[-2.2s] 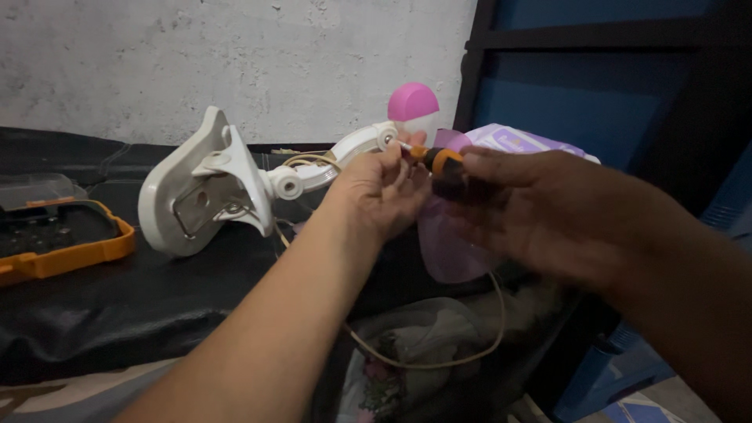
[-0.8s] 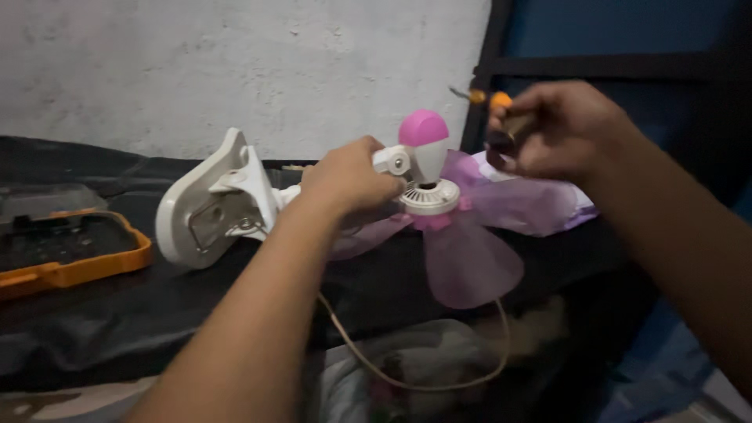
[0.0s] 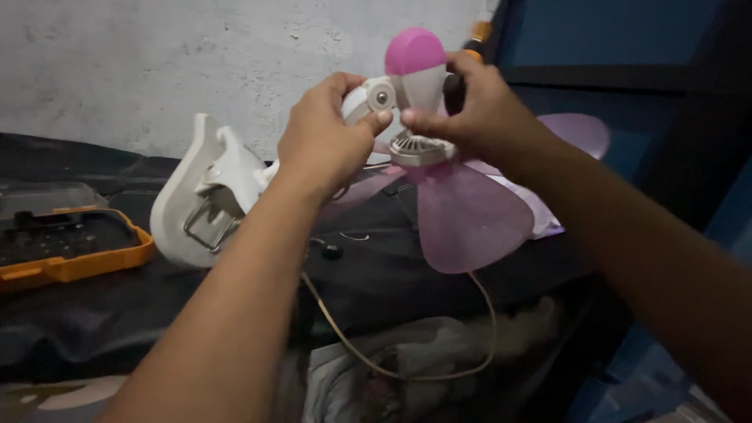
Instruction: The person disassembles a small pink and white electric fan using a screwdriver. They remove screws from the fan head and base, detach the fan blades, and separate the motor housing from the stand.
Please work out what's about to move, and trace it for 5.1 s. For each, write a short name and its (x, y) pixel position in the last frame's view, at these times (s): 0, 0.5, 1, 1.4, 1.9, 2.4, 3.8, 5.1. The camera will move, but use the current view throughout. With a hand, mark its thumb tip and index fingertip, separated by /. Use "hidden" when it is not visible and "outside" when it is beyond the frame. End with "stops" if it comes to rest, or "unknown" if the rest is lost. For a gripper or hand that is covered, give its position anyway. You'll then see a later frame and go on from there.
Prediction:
pink and white clip fan: (374, 103) (395, 141) (390, 126) (390, 156) (388, 152) (388, 152) (386, 161) (381, 162)
orange and black screwdriver: (469, 56) (431, 48) (494, 64) (467, 185) (451, 189) (449, 191) (448, 189) (456, 186)
left hand: (387, 114)/(363, 87) (415, 144)/(401, 135) (388, 77)/(395, 114) (386, 132)/(393, 152) (385, 131)/(390, 148) (385, 132)/(390, 152) (391, 144)/(383, 151) (412, 168)/(425, 171)
right hand: (408, 122)/(423, 75) (436, 151)/(419, 78) (477, 39)/(463, 35) (469, 167)/(443, 152) (465, 174)/(445, 158) (461, 174)/(445, 160) (446, 216)/(445, 175) (493, 181)/(446, 201)

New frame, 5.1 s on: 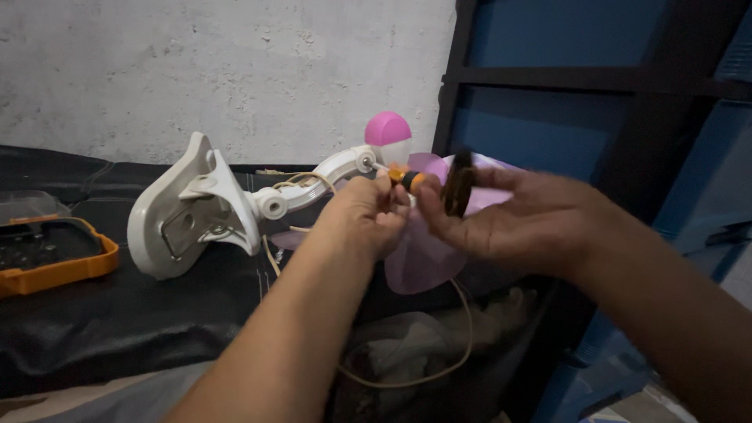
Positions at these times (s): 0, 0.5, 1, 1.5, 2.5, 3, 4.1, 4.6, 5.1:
orange and black screwdriver: (428, 184) (425, 184) (411, 183) (442, 181) hidden hidden hidden hidden hidden
left hand: (386, 168)/(399, 170) (389, 165)/(398, 159) (377, 156)/(387, 162) (396, 161)/(410, 161) (362, 183)/(344, 159) (365, 189)/(349, 162) (359, 176)/(348, 160) (363, 179)/(351, 159) (362, 181)/(354, 156)
right hand: (459, 179)/(417, 199) (467, 149)/(460, 169) (435, 206)/(414, 172) (464, 175)/(444, 170) (407, 113)/(403, 125) (381, 169)/(377, 180) (376, 170)/(376, 179) (370, 177)/(366, 185) (373, 170)/(371, 181)

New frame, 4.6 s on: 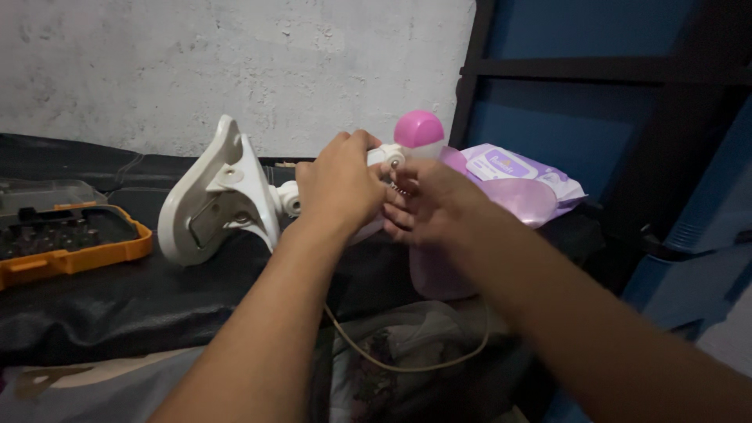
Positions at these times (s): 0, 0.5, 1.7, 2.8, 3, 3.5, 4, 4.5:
pink and white clip fan: (387, 161) (387, 161) (376, 164) (375, 115) (377, 108) (384, 114) (378, 89) (364, 81)
left hand: (386, 172)/(375, 151) (385, 174)/(378, 149) (346, 141)/(329, 133) (386, 141)/(372, 101) (390, 129)/(369, 94) (392, 123)/(377, 128) (369, 74)/(366, 101) (365, 70)/(357, 75)
right hand: (393, 170)/(389, 178) (396, 163)/(395, 174) (428, 111)/(426, 119) (411, 125)/(401, 54) (417, 124)/(408, 65) (414, 141)/(420, 82) (418, 102)/(404, 39) (383, 74)/(374, 40)

